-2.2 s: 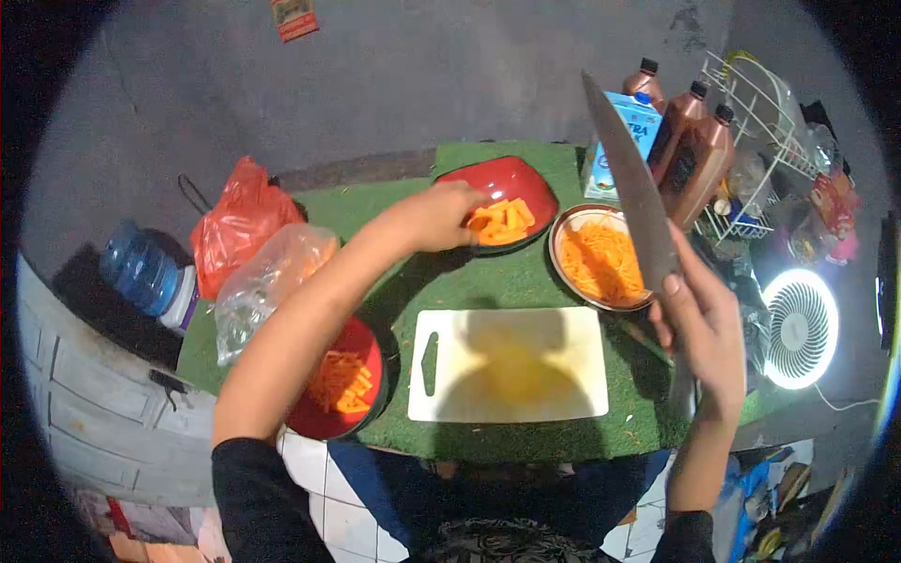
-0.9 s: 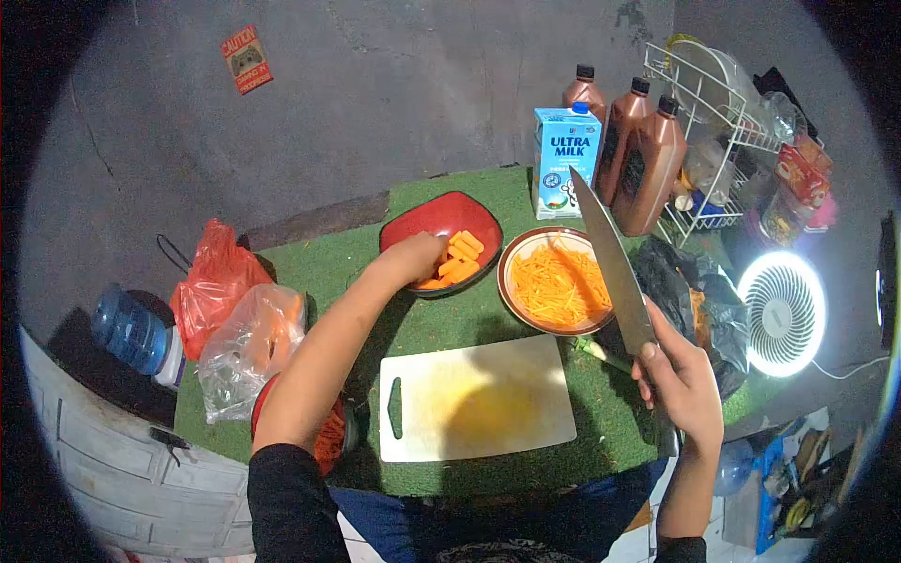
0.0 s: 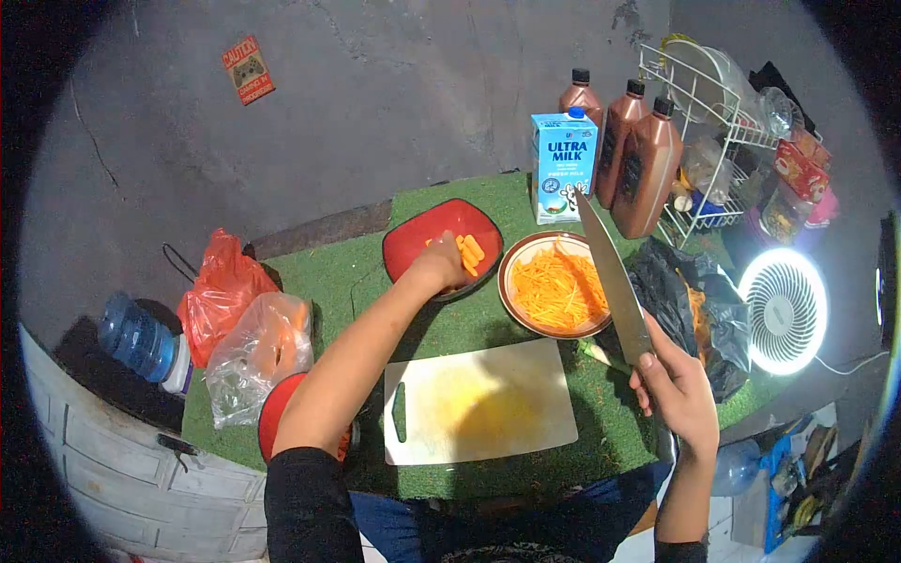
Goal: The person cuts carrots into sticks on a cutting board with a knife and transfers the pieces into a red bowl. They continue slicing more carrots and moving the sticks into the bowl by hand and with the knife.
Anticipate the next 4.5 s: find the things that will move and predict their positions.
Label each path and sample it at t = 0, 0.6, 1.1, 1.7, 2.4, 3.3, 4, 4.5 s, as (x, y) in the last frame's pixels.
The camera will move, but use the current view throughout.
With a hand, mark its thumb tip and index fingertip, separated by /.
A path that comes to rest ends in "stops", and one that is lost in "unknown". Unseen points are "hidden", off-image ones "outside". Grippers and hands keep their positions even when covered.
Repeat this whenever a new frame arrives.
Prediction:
large kitchen knife: (625, 312) (633, 324) (597, 358) (581, 377) (572, 383) (576, 385) (524, 423) (514, 424)
handful of carrot chunks: (453, 253) (439, 222) (424, 403) (404, 393) (406, 404) hidden (402, 418) (402, 418)
left hand: (467, 281)/(445, 247) (447, 239)/(440, 223) (432, 416)/(416, 395) (424, 397)/(398, 389) (438, 421)/(398, 387) (425, 432)/(445, 383) (499, 427)/(485, 394) (506, 425)/(489, 401)
right hand: (643, 358)/(639, 311) (648, 365)/(646, 319) (617, 401)/(609, 351) (603, 417)/(595, 368) (593, 421)/(586, 372) (594, 422)/(588, 373) (548, 464)/(534, 405) (537, 471)/(528, 405)

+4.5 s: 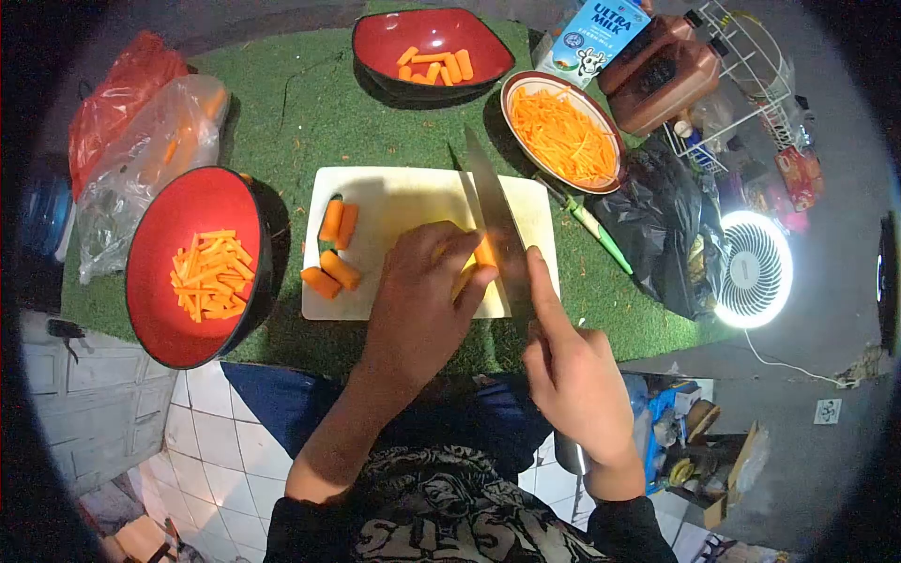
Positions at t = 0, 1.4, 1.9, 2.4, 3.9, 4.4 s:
large kitchen knife: (512, 274) (553, 257) (507, 286) (493, 270) (483, 258) (492, 257)
carrot chunk: (484, 252) (474, 256) (473, 254) stops
left hand: (490, 275)/(471, 237) (467, 288)/(469, 231) (473, 277)/(464, 226) (468, 273)/(463, 239) stops
right hand: (531, 347)/(541, 250) (559, 318)/(577, 227) (530, 351)/(527, 260) (511, 345)/(519, 244) (494, 314)/(498, 222) (507, 305)/(510, 216)

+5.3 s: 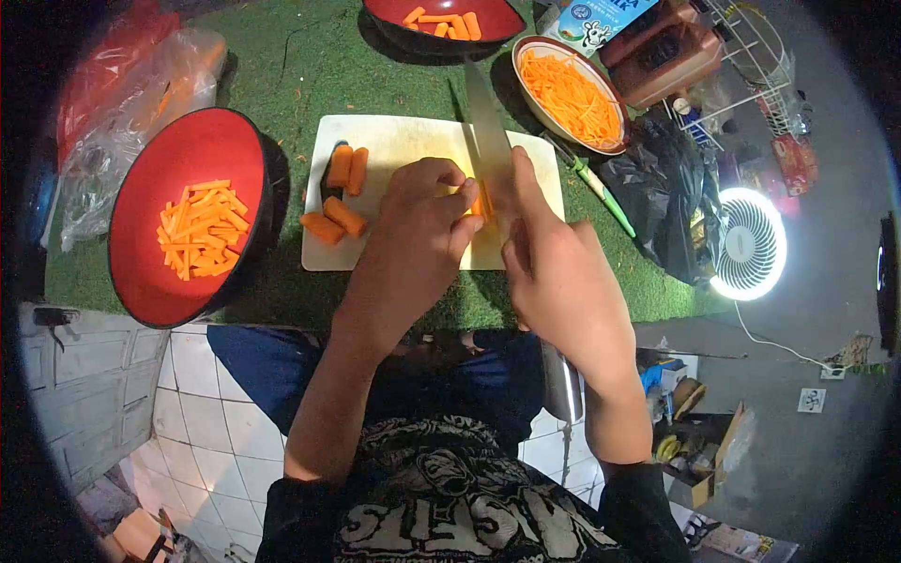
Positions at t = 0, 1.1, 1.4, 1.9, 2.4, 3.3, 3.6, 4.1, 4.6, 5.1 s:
large kitchen knife: (501, 200) (495, 198) (490, 203) (521, 196) (574, 216) (581, 217) (576, 219) (562, 215) (498, 181) (255, 170)
carrot chunk: (477, 200) (473, 202) (471, 202) (481, 204) (494, 200) hidden hidden hidden (151, 196) hidden
left hand: (471, 224)/(473, 189) (467, 224)/(470, 191) (466, 222)/(468, 187) (487, 231)/(479, 176) (479, 223)/(486, 183) (469, 244)/(476, 205) (454, 288)/(460, 232) (442, 299)/(450, 249) (135, 236)/(135, 181) (51, 258)/(58, 214)
right hand: (514, 241)/(521, 152) (512, 245)/(514, 158) (502, 251)/(504, 161) (522, 239)/(541, 160) (582, 255)/(595, 177) (593, 258)/(597, 186) (585, 260)/(595, 183) (574, 258)/(581, 178) (525, 253)/(525, 135) (372, 289)/(284, 181)

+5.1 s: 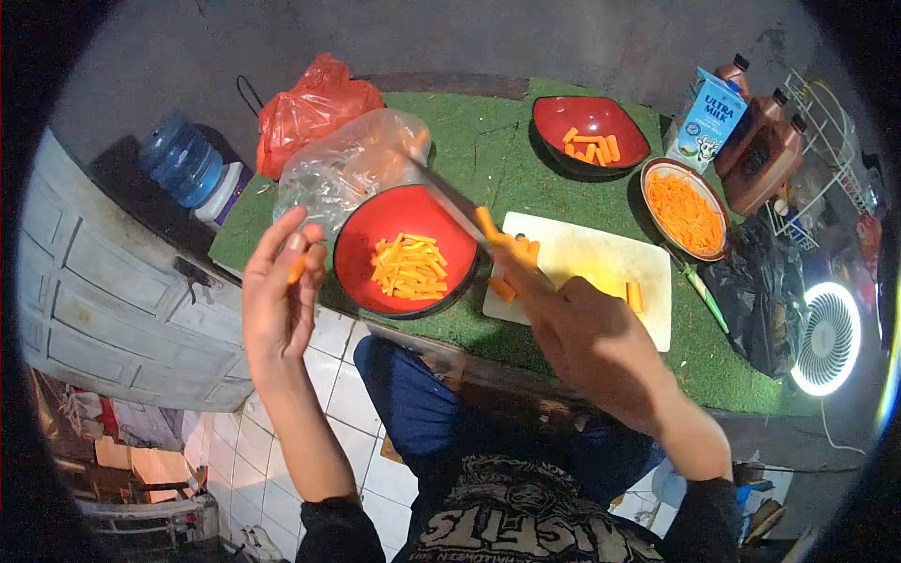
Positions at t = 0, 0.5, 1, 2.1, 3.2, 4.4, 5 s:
large kitchen knife: (493, 242) (447, 240) (459, 230) (706, 285) (683, 298) (623, 299) (614, 294)
small carrot slice: (297, 269) hidden hidden hidden hidden (605, 290) (603, 283)
left hand: (302, 231)/(307, 207) (411, 284)/(433, 218) (388, 267)/(422, 199) (590, 291)/(614, 268) (593, 300)/(604, 296) (598, 301)/(603, 284) (595, 299)/(600, 285)
right hand: (540, 320)/(510, 252) (479, 277)/(469, 260) (510, 263)/(502, 248) (728, 350)/(737, 324) (693, 359)/(701, 332) (600, 377)/(638, 307) (591, 383)/(623, 319)

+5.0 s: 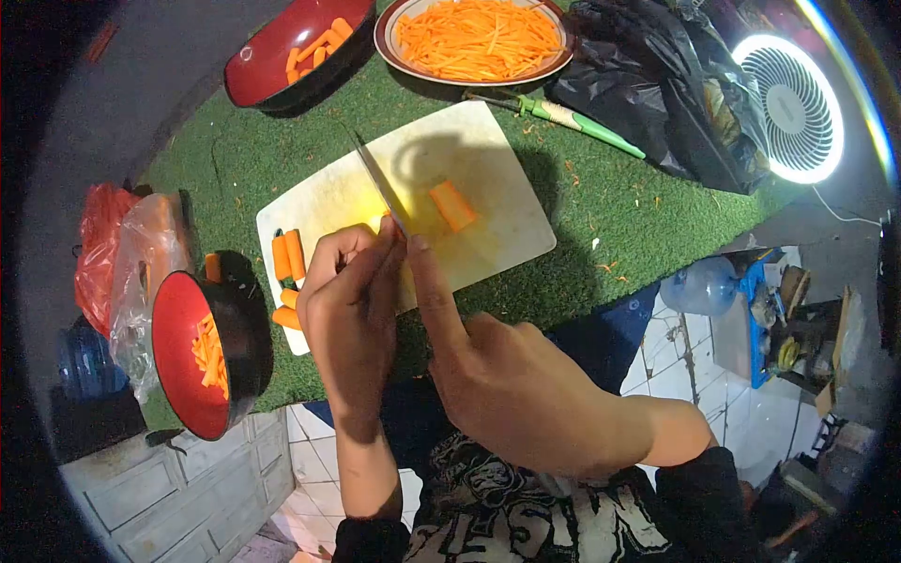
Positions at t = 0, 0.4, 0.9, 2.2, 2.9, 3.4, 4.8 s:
large kitchen knife: (407, 232) (396, 220) (471, 307) (227, 369) (183, 343) (487, 151) (449, 232)
halved carrot chunk: (452, 205) (452, 205) (452, 205) (452, 205) (452, 205) (452, 205) (423, 223)
left hand: (392, 251)/(388, 228) (393, 260)/(389, 229) (397, 250)/(384, 226) (158, 413)/(126, 381) (170, 417)/(146, 380) (211, 376)/(196, 345) (425, 256)/(401, 209)
right hand: (453, 371)/(443, 259) (435, 338)/(416, 243) (530, 430)/(508, 340) (317, 420)/(241, 396) (233, 394)/(190, 358) (572, 234)/(480, 54) (498, 339)/(475, 223)

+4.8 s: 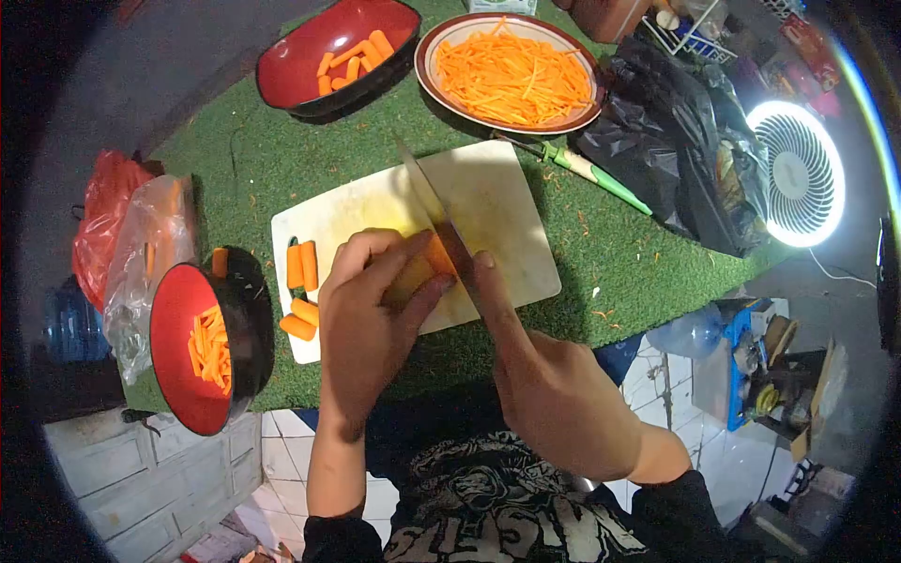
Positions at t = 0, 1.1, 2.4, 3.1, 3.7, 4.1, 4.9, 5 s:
large kitchen knife: (467, 270) (446, 257) (449, 265) (449, 267) (434, 248) (432, 268) (428, 242) (431, 235)
right hand: (499, 372)/(495, 267) (496, 349)/(468, 250) (492, 323)/(452, 230) (492, 331)/(455, 242) (470, 292)/(423, 207) (467, 316)/(421, 237) (462, 284)/(420, 207) (469, 280)/(423, 194)

